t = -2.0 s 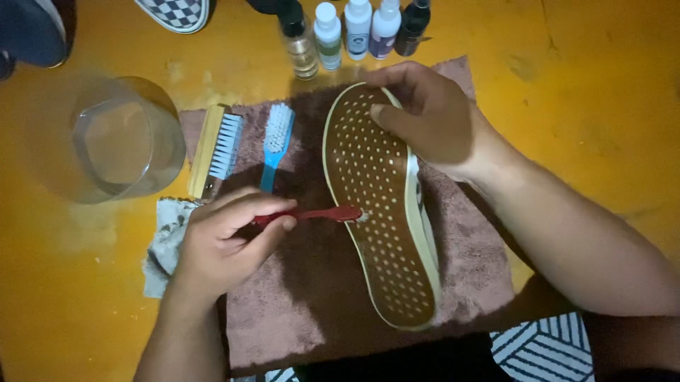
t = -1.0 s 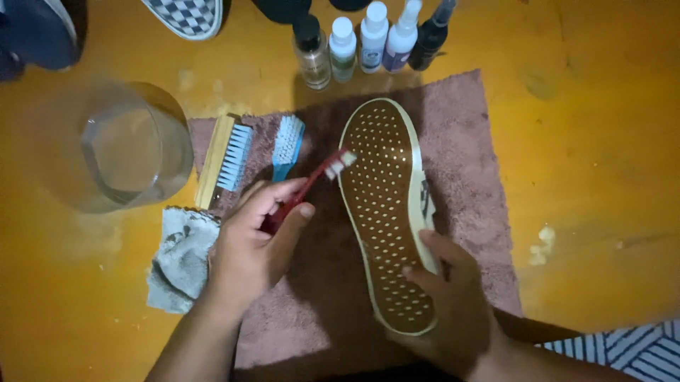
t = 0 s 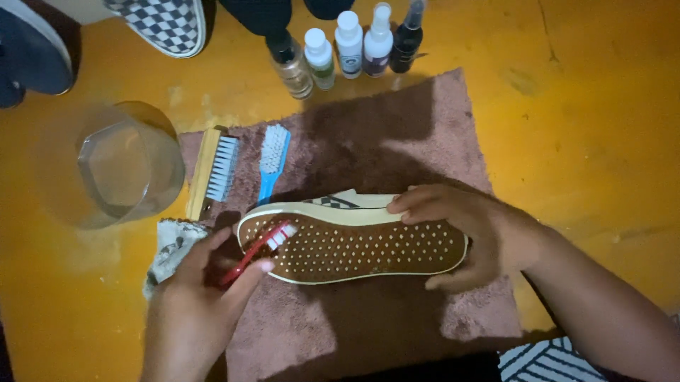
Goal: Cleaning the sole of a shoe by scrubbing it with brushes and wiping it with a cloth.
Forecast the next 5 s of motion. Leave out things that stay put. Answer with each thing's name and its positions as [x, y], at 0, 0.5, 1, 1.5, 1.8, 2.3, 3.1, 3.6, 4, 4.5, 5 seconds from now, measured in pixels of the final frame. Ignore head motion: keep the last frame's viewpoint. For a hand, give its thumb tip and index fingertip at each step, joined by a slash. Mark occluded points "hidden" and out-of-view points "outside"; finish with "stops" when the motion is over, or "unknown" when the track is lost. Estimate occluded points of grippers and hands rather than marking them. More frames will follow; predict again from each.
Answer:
checkered slip-on shoe with brown sole: [353, 240] [366, 240] [361, 230] stops
red toothbrush: [255, 251] [362, 216] [354, 207] [356, 200] [358, 204] [358, 209] [348, 218] [340, 219] [340, 202] [338, 221] [337, 231]
left hand: [267, 266]/[226, 233] [334, 222]/[331, 206] [332, 224]/[326, 222] [336, 223]/[330, 219] [333, 222]/[326, 226] [334, 228]/[327, 230] [330, 238]/[317, 241] [318, 236]/[300, 242] [319, 220]/[316, 216] [319, 241]/[305, 244] [319, 246]/[298, 252]

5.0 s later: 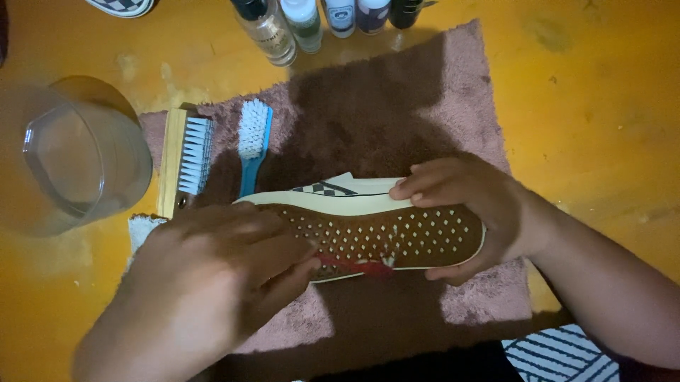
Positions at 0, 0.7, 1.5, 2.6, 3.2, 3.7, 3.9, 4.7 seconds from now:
checkered slip-on shoe with brown sole: [358, 228] [352, 233] [354, 233] [354, 228] [354, 223] [354, 222] [356, 231] [380, 235]
red toothbrush: [331, 261] [350, 328] [421, 293] stops
grey cloth: [141, 233] [141, 233] [157, 253] [383, 270] [368, 251] [369, 245] [369, 270] [205, 267]
left hand: [312, 259]/[287, 266] [324, 347]/[347, 317] [180, 264]/[149, 239] [377, 314]/[399, 286] [365, 284]/[396, 253] [370, 281]/[390, 244] [368, 321]/[386, 284] [210, 270]/[189, 240]
right hand: [427, 280]/[416, 199] [427, 280]/[415, 200] [428, 280]/[415, 199] [429, 277]/[412, 203] [431, 276]/[414, 200] [435, 282]/[415, 202] [430, 279]/[418, 205] [456, 277]/[445, 195]

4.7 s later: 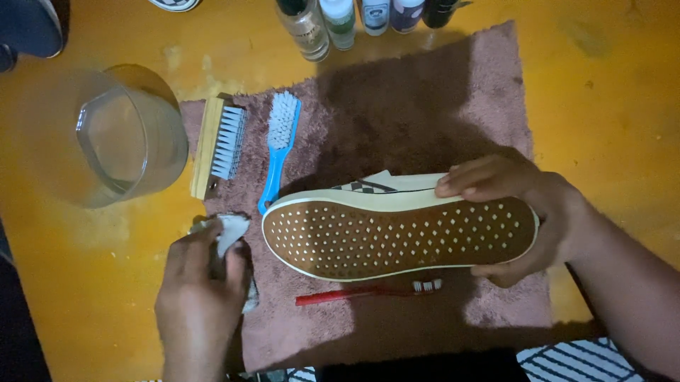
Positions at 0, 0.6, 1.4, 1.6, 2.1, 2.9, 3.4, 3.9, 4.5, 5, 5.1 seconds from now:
checkered slip-on shoe with brown sole: [398, 229] [398, 226] [393, 210] [394, 209] [396, 211] [396, 212] [395, 207] [402, 206] [408, 196] stops
red toothbrush: [368, 292] [368, 292] [385, 291] [383, 295] [77, 205] [76, 168] [164, 179] [331, 199] [460, 219] [471, 223] [468, 220]
blue handled brush: [277, 152] [277, 146] [261, 146] stops
left hand: [234, 252]/[216, 222] [279, 177]/[258, 184] [375, 316]/[371, 294] [358, 311]/[364, 311] [44, 246]/[77, 238] [51, 181]/[67, 179] unknown
right hand: [473, 277]/[467, 192] [473, 278]/[468, 194] [464, 270]/[472, 183] [466, 268]/[469, 182] [468, 266]/[467, 182] [467, 267]/[468, 184] [468, 260]/[469, 178] [468, 260]/[473, 177] [471, 268]/[461, 178] stops

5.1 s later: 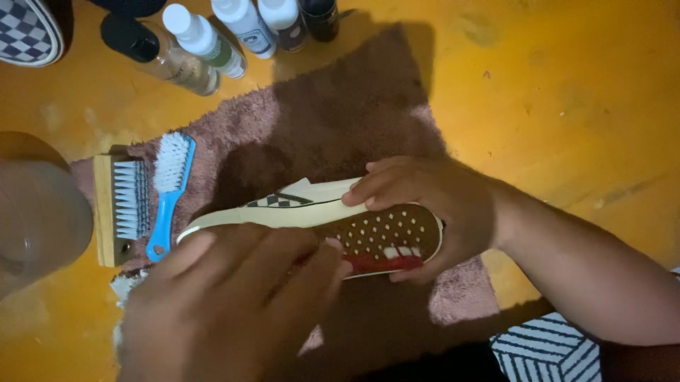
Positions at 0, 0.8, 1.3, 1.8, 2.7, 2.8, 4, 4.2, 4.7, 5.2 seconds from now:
red toothbrush: [357, 262] [358, 268] [356, 268] [342, 262] [338, 260] [333, 254] [328, 257] [323, 251] [309, 240] [362, 272]
left hand: [318, 244]/[325, 259] [331, 261]/[330, 268] [308, 255]/[331, 268] [288, 252]/[317, 265] [306, 252]/[306, 266] [297, 241]/[298, 265] [287, 249]/[295, 264] [268, 238]/[290, 259] [289, 229]/[277, 256] [329, 262]/[337, 275]

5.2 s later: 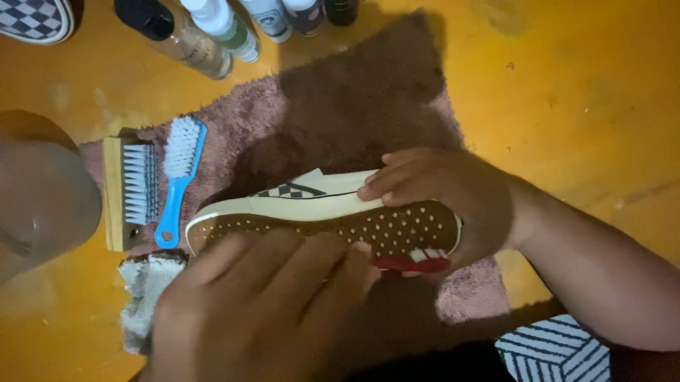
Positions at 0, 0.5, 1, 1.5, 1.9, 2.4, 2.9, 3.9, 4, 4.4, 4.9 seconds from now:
red toothbrush: [382, 263] [376, 254] [383, 257] [391, 259] [393, 256] [383, 251] [390, 243] [377, 235] [373, 236] [374, 235] [369, 238]
left hand: [349, 252]/[357, 266] [330, 249]/[343, 244] [355, 238]/[359, 251] [358, 240]/[361, 250] [369, 240]/[367, 246] [357, 242]/[351, 247] [358, 227]/[359, 245] [347, 231]/[344, 243] [347, 234]/[342, 241] [329, 229]/[340, 236] [329, 230]/[339, 246]
right hand: [420, 278]/[380, 202] [411, 280]/[382, 198] [411, 281]/[386, 200] [420, 282]/[385, 199] [413, 279]/[383, 197] [407, 278]/[383, 200] stops

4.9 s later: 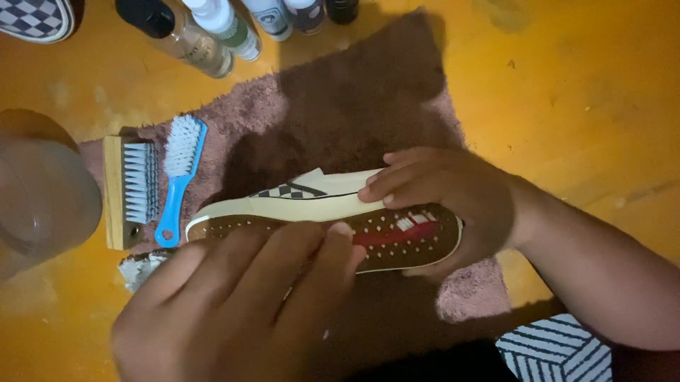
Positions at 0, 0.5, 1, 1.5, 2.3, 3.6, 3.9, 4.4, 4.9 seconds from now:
red toothbrush: [370, 239] [361, 240] [364, 242] [354, 245] [358, 258] [365, 262] [374, 267] [376, 271] [372, 276]
left hand: [330, 231]/[340, 247] [346, 231]/[332, 243] [337, 230]/[333, 250] [315, 225]/[315, 261] [315, 241]/[325, 259] [334, 237]/[322, 277] [346, 254]/[340, 271] [357, 262]/[350, 270] [338, 259]/[342, 265]
right hand: [408, 278]/[386, 200] [406, 277]/[388, 204] [414, 278]/[380, 203] [410, 275]/[384, 203] [410, 277]/[385, 198] [411, 281]/[379, 204] [429, 283]/[383, 203] [426, 285]/[383, 202] [422, 287]/[385, 201]

